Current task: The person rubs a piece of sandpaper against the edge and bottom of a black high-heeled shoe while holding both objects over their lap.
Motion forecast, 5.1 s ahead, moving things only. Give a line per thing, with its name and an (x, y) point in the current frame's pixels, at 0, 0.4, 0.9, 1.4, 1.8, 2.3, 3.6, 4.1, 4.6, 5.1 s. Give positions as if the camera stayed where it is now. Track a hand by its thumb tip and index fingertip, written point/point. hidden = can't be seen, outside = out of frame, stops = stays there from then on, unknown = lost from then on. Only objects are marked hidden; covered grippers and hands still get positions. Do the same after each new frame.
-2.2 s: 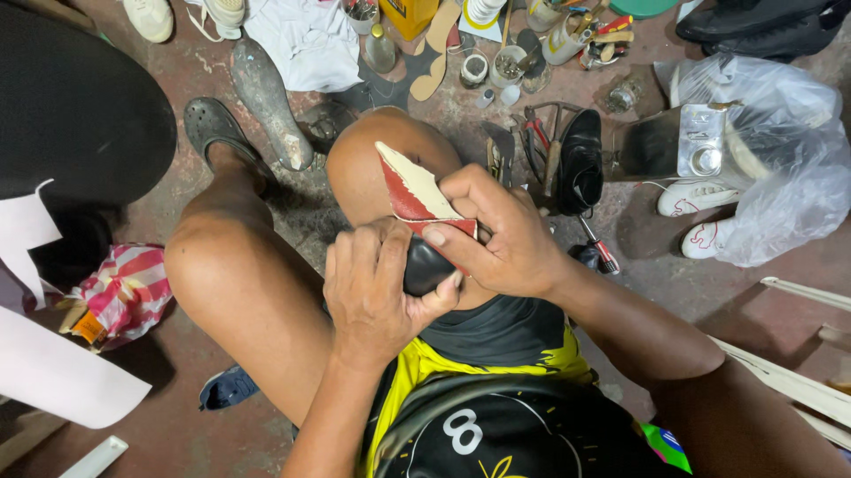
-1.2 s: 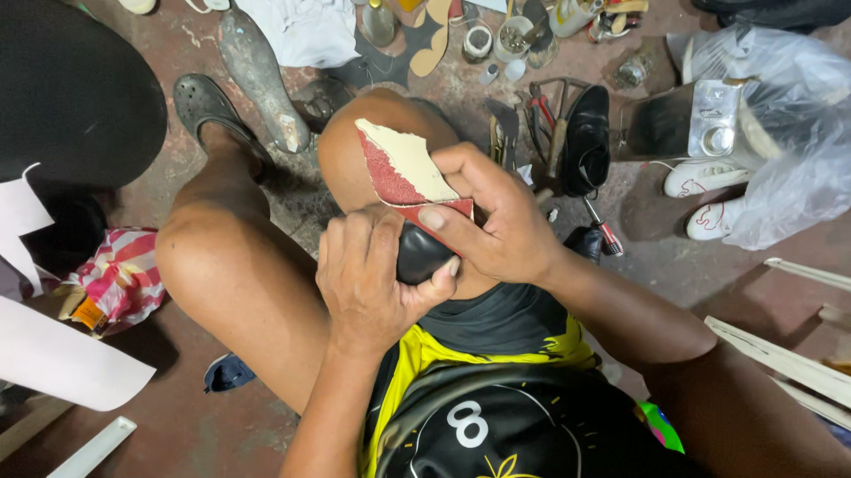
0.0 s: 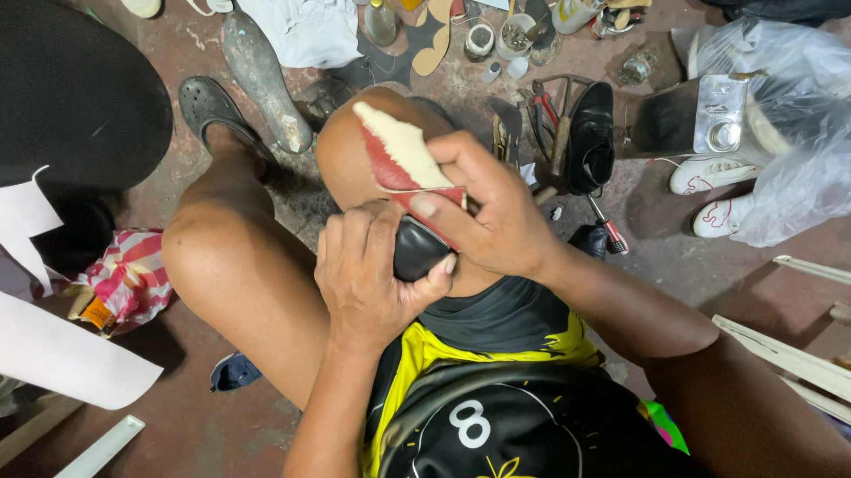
red and cream sandpaper piece: (403, 163) (420, 179) (430, 187) (420, 190) (421, 187) (405, 172) (424, 150) (439, 195) (423, 186) (401, 143)
left hand: (458, 254)/(400, 207) (454, 254)/(398, 205) (454, 257)/(400, 206) (459, 258)/(398, 219) (455, 259)/(398, 213) (456, 257)/(401, 217) (460, 270)/(404, 212) (443, 274)/(400, 238) stops
right hand: (426, 211)/(428, 168) (440, 221)/(440, 182) (435, 219)/(442, 178) (442, 222)/(433, 190) (432, 217)/(428, 181) (427, 221)/(429, 180) (456, 188)/(439, 160) (462, 231)/(459, 194) (436, 219)/(437, 183) (424, 187)/(422, 150)

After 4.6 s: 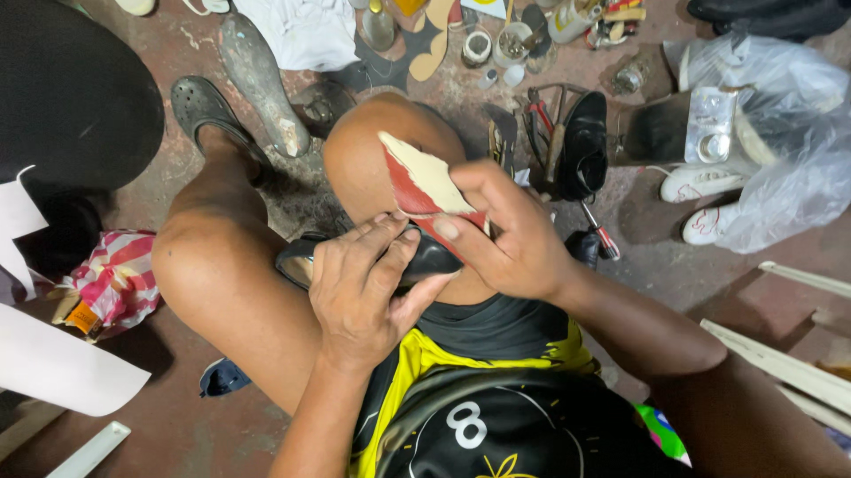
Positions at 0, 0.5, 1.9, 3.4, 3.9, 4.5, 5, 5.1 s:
red and cream sandpaper piece: (428, 187) (408, 144) (432, 183) (427, 186) (427, 161) (437, 184) (445, 182) (428, 133)
right hand: (442, 221)/(442, 184) (430, 188)/(428, 151) (441, 214)/(452, 178) (432, 213)/(436, 175) (444, 210)/(445, 176) (452, 228)/(458, 185) (443, 215)/(456, 176) (446, 183)/(453, 146)

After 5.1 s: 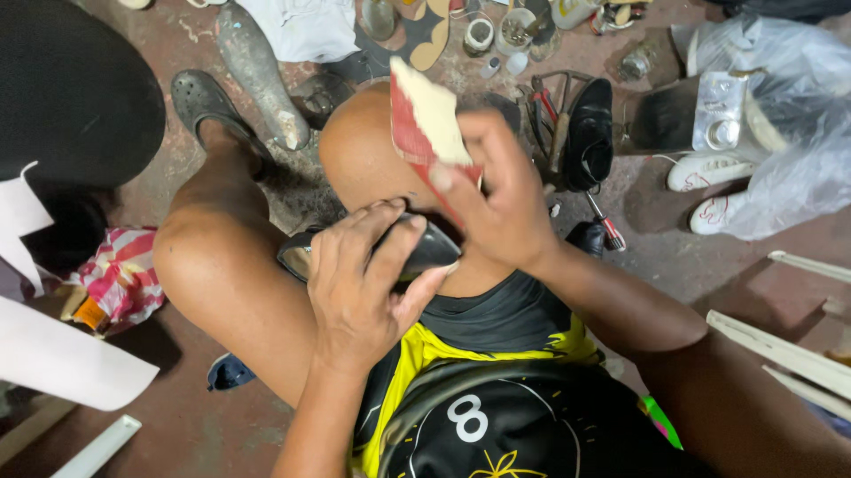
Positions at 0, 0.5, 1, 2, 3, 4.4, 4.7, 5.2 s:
red and cream sandpaper piece: (427, 126) (465, 132) (468, 146) (432, 174) (428, 158) (436, 169) (428, 158) (412, 161)
black high-heeled shoe: (420, 250) (407, 242) (402, 242) (410, 250) (404, 247) stops
left hand: (446, 266)/(416, 222) (448, 263)/(434, 227) (444, 266)/(436, 235) (445, 264)/(403, 213) (437, 258)/(398, 212) stops
right hand: (444, 176)/(452, 139) (478, 171)/(473, 141) (482, 185)/(477, 155) (442, 215)/(453, 174) (436, 200)/(441, 161) (441, 209)/(446, 169) (436, 208)/(446, 171) (421, 201)/(427, 162)

